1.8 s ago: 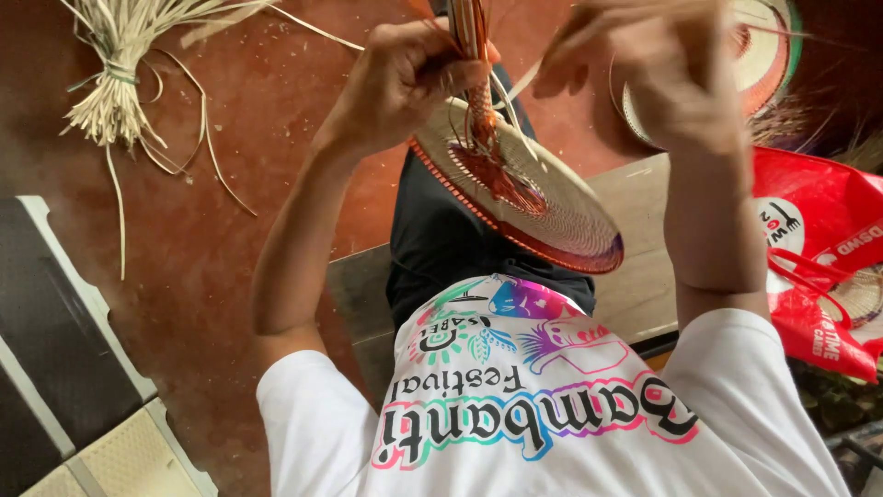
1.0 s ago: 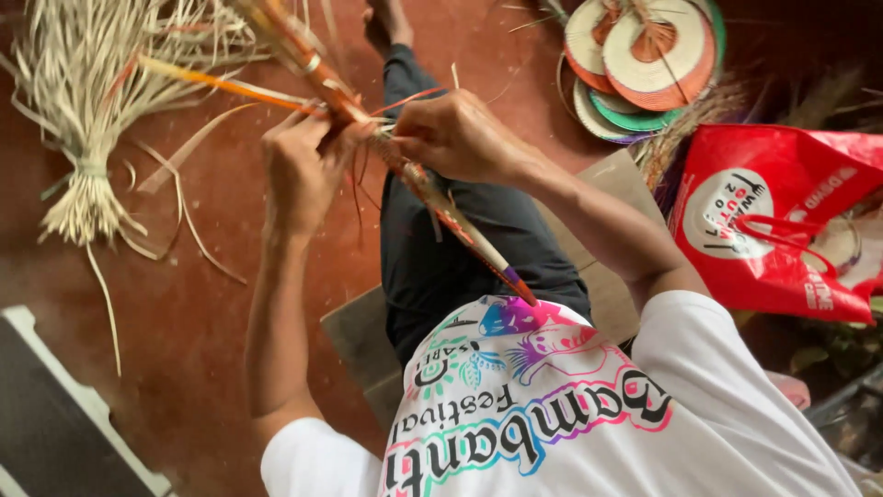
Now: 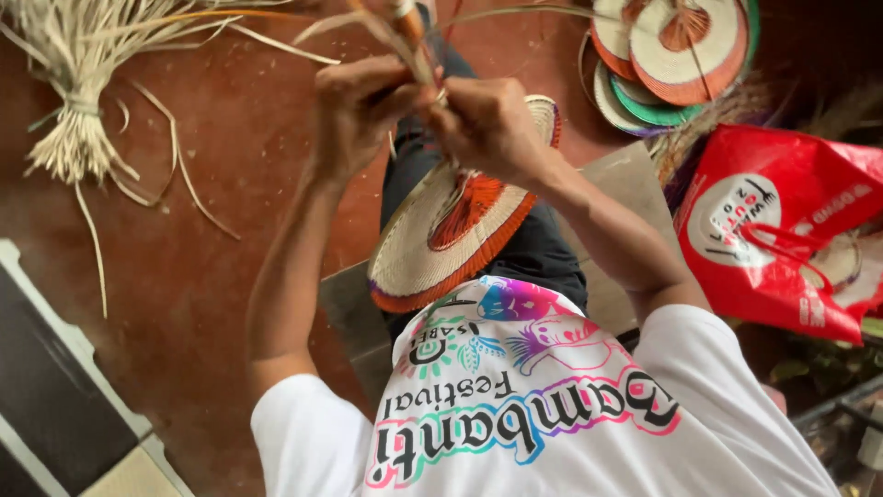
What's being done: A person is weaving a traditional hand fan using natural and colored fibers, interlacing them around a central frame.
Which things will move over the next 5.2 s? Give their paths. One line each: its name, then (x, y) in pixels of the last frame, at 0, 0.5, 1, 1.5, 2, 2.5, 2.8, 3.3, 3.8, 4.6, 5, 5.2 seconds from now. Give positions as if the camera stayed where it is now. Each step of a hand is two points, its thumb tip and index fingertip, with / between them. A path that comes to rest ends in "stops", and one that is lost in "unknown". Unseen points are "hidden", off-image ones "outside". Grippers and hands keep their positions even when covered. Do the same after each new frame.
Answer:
cream and orange woven hand fan: (466, 197) (458, 197) (454, 195) (441, 206) (456, 195) (450, 196) (459, 196) (460, 195) (450, 192) (456, 188) (446, 183) (437, 193)
left hand: (431, 93)/(430, 83) (431, 81)/(433, 84) (434, 105)/(423, 86) (413, 70)/(399, 88) (441, 102)/(429, 101) (423, 61)/(403, 98) (445, 88)/(418, 93) (428, 94)/(437, 87) (399, 88)/(409, 60) (382, 108)/(372, 109) (369, 75)/(353, 83) (372, 98)/(363, 73)
right hand: (434, 113)/(437, 124) (422, 52)/(432, 55) (457, 115)/(448, 112) (430, 164)/(425, 159) (481, 60)/(490, 62) (463, 146)/(465, 141) (463, 88)/(481, 88) (653, 85)/(644, 122) (425, 116)/(421, 128) (412, 95)/(387, 97) (382, 113)/(375, 94) (370, 123)/(367, 107)

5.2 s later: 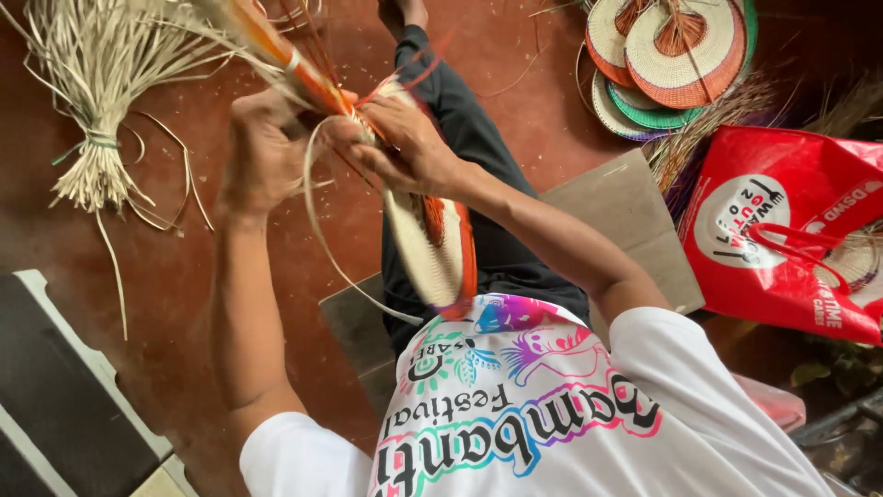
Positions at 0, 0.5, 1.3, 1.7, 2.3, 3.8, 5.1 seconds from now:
cream and orange woven hand fan: (425, 214) (474, 240) (474, 217) (453, 240) (463, 221) (454, 227) (431, 214)
left hand: (357, 130)/(347, 106) (400, 168)/(402, 139) (441, 114)/(450, 110) (434, 108)/(427, 120) (434, 133)/(441, 124) (444, 129)/(422, 130) (394, 136)/(387, 121)
right hand: (357, 152)/(354, 136) (403, 168)/(424, 169) (452, 75)/(468, 66) (426, 211)/(425, 183) (474, 100)/(437, 99) (443, 194)/(441, 156) (415, 157)/(415, 146)

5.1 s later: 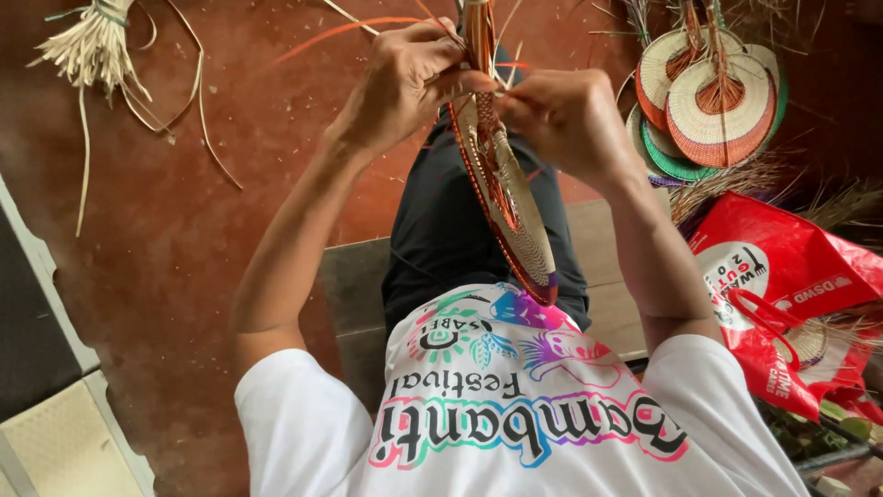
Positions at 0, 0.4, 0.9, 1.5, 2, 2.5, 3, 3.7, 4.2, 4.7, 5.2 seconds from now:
cream and orange woven hand fan: (497, 179) (485, 166) (465, 169) (472, 201) (494, 191) (497, 193) (489, 187) (513, 187) (512, 187) (506, 185) (523, 191)
left hand: (493, 86)/(487, 70) (462, 69)/(453, 74) (440, 77)/(425, 68) (448, 104)/(448, 86) (496, 81)/(499, 69) (498, 80)/(507, 69) (509, 73)/(480, 71) (535, 74)/(506, 80) (528, 66)/(506, 78) (520, 59)/(492, 73) (543, 79)/(538, 80)
right hand: (498, 116)/(503, 106) (499, 28)/(511, 10) (451, 103)/(462, 87) (450, 138)/(479, 145) (533, 51)/(529, 28) (519, 46)/(530, 46) (507, 107)/(526, 91) (547, 76)/(581, 62) (530, 59)/(543, 43) (519, 122)/(526, 98) outside

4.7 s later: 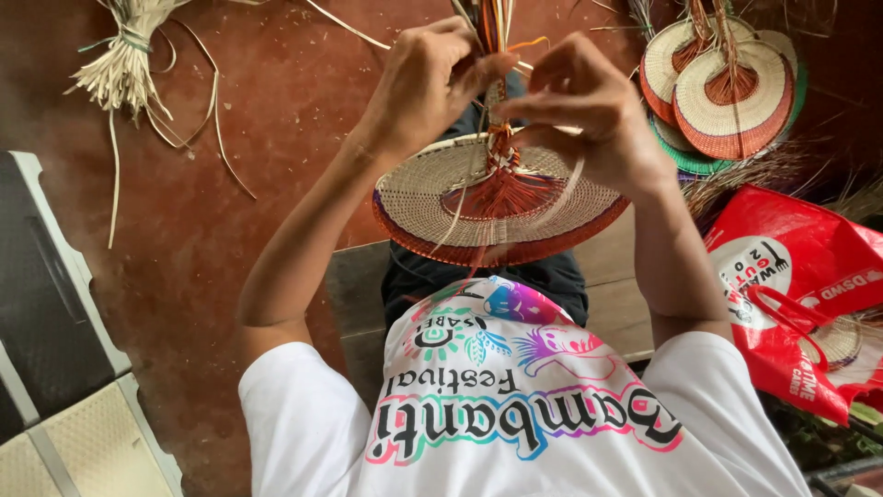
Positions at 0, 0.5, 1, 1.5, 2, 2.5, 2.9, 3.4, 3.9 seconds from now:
cream and orange woven hand fan: (502, 186) (518, 192) (511, 185) (502, 180) (481, 185) (466, 181) (470, 181) (470, 185) (494, 184)
left hand: (509, 63)/(486, 78) (533, 81)/(530, 83) (516, 53)/(512, 51) (499, 80)/(501, 69) (455, 76)/(460, 60) (449, 91)/(426, 89) (437, 73)/(443, 74) (460, 85)/(453, 79) (471, 84)/(480, 89)
right hand: (513, 124)/(519, 101) outside (486, 140)/(498, 126) (590, 64)/(536, 26) (481, 161)/(485, 155) (464, 92)/(469, 97) (433, 91)/(425, 28) (462, 92)/(484, 86) (567, 63)/(558, 84)

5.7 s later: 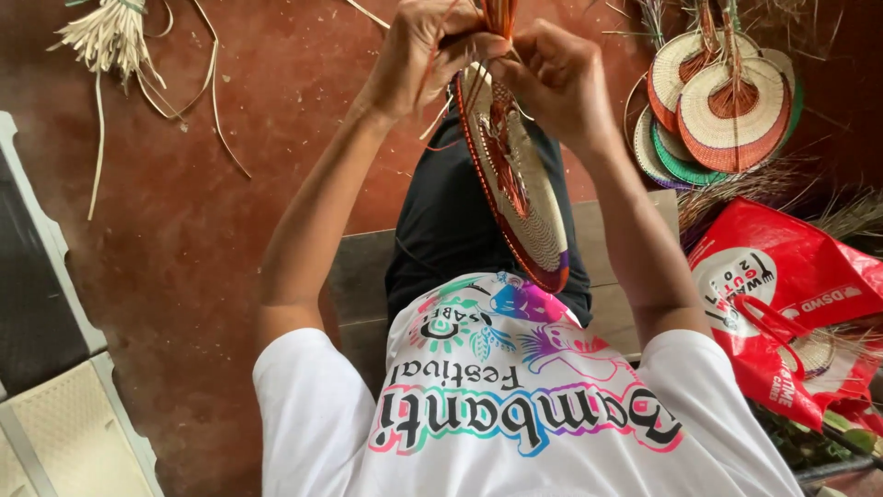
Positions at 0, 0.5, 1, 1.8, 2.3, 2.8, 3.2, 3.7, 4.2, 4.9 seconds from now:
cream and orange woven hand fan: (505, 166) (506, 165) (509, 175) (494, 155) (497, 159) (522, 156) (524, 198) (530, 193) stops
left hand: (508, 50)/(492, 56) (502, 36)/(499, 39) (494, 25)/(498, 29) (480, 41)/(465, 56) (498, 43)/(471, 49) (527, 39)/(526, 42) (522, 84)/(522, 63) (532, 61)/(530, 61) (544, 67)/(520, 56) (544, 46)/(508, 76)
right hand: (492, 68)/(500, 61) (509, 60)/(513, 64) (485, 121)/(482, 125) (506, 61)/(523, 63) (514, 47)/(513, 45) (582, 46)/(556, 24) (515, 94)/(525, 111) (565, 27)/outside (534, 98)/(566, 83) (556, 90)/(558, 88)

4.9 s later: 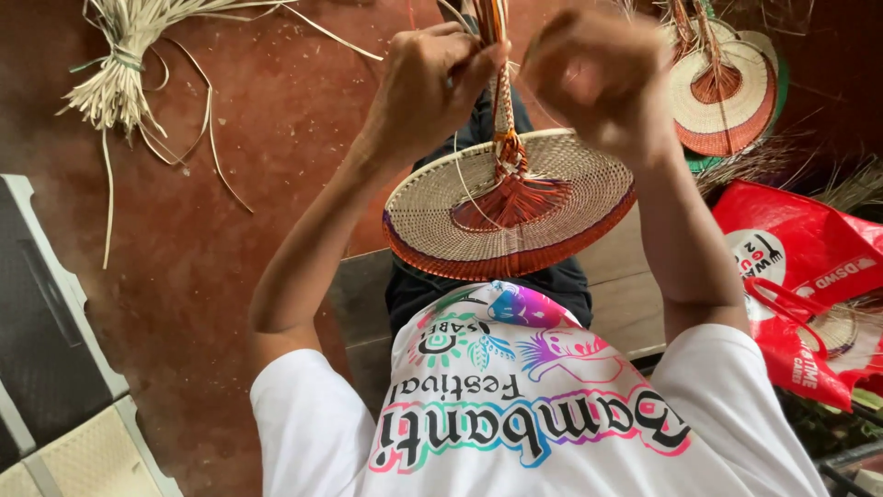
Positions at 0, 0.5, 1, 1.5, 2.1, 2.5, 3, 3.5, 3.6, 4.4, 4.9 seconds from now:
cream and orange woven hand fan: (510, 193) (519, 203) (499, 190) (498, 189) (496, 190) (492, 190) (499, 181) (496, 183) (492, 182) (521, 210) (528, 209)
left hand: (506, 53)/(477, 85) (538, 86)/(521, 78) (483, 69)/(491, 60) (480, 72)/(483, 68) (477, 67)/(479, 63) (486, 81)/(463, 77) (476, 63)/(452, 83) (473, 70)/(435, 80) (470, 73)/(440, 77) (454, 117)/(451, 92) (470, 111)/(463, 98)
right hand: (523, 94)/(524, 92) (570, 58)/(557, 64) (539, 16)/(531, 21) (518, 12)/(509, 29) (507, 63)/(491, 60) (488, 97)/(506, 101) (484, 46)/(495, 48) (483, 95)/(476, 74) (484, 76)/(478, 76) (470, 134)/(483, 136) (473, 135)/(493, 129)

